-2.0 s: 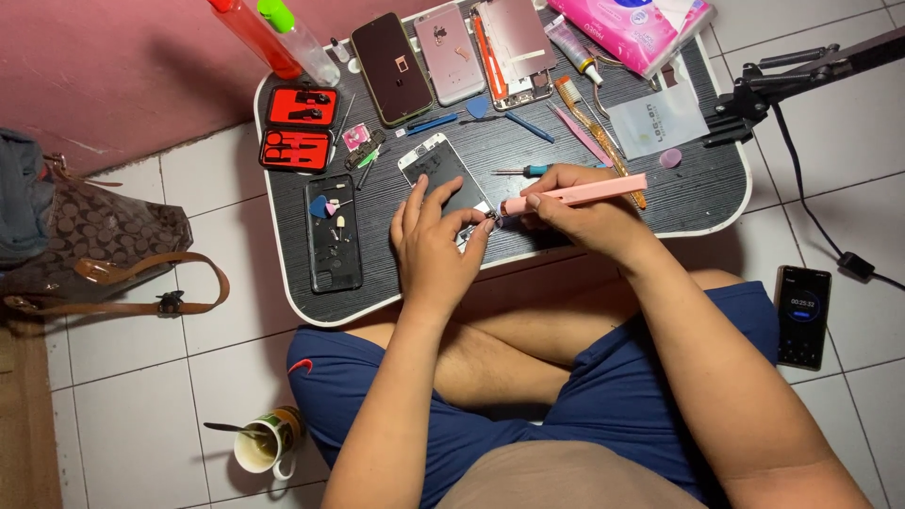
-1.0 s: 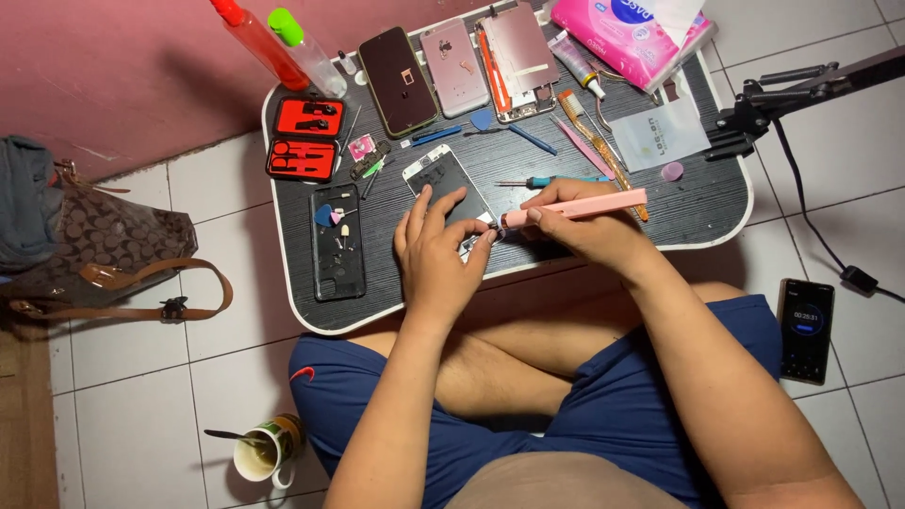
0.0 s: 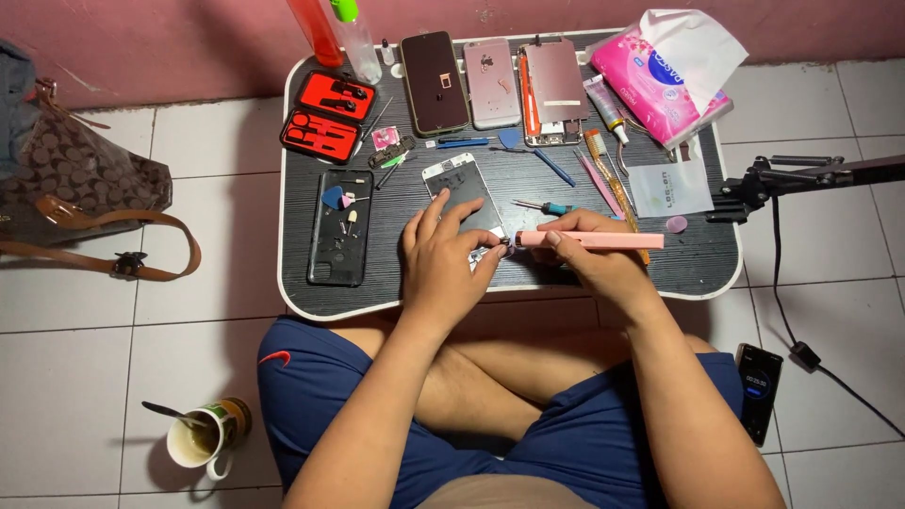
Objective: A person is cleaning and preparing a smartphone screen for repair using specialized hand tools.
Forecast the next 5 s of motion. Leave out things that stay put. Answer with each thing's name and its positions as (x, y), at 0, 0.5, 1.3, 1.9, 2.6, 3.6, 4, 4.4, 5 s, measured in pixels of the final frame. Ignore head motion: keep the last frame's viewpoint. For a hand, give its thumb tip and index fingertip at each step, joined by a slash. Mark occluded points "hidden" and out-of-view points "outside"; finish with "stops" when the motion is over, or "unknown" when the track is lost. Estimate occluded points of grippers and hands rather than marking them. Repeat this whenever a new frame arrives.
pink pen-shaped rotary tool: (590, 240) (603, 231) (672, 214) (611, 240) (552, 254) (552, 255) (594, 240) stops
left hand: (503, 250)/(493, 248) (504, 249)/(494, 236) (509, 254)/(508, 227) (508, 251)/(508, 235) (510, 253)/(502, 235) (506, 256)/(504, 239) (509, 255)/(503, 246) stops
right hand: (544, 240)/(534, 233) (568, 220)/(559, 209) (677, 199)/(660, 172) (566, 230)/(561, 225) (532, 254)/(525, 233) (529, 258)/(525, 236) (574, 224)/(540, 202) (553, 240)/(547, 229) (545, 243)/(543, 235)

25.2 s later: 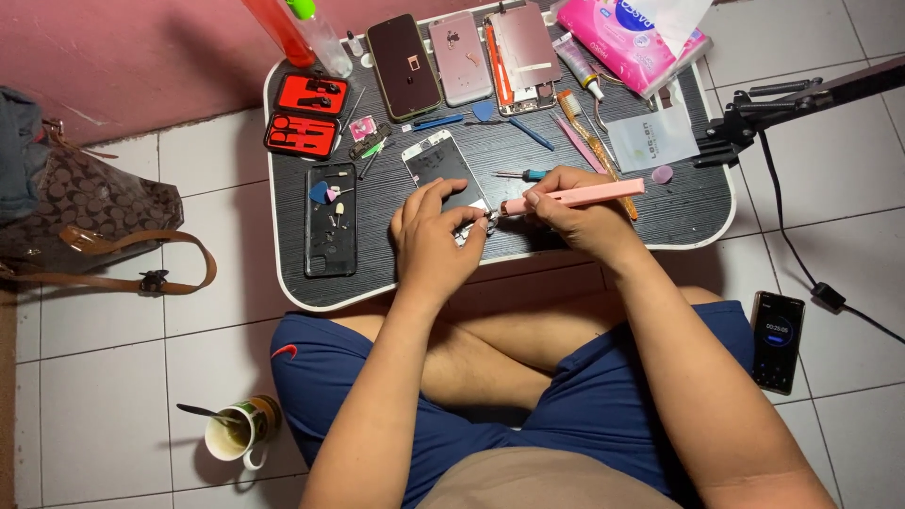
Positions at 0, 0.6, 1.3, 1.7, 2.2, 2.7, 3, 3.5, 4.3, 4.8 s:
pink pen-shaped rotary tool: (573, 197) (572, 196) (571, 200) (571, 197) (574, 195) (573, 197) (573, 196) (571, 196) (594, 182) (583, 193)
right hand: (525, 201)/(525, 202) (526, 201)/(527, 203) (525, 201)/(527, 203) (525, 199)/(525, 200) (523, 200)/(524, 202) (526, 200)/(527, 201) (526, 200)/(526, 201) (523, 202)/(524, 201) (553, 170)/(549, 174) (540, 191)/(541, 194)

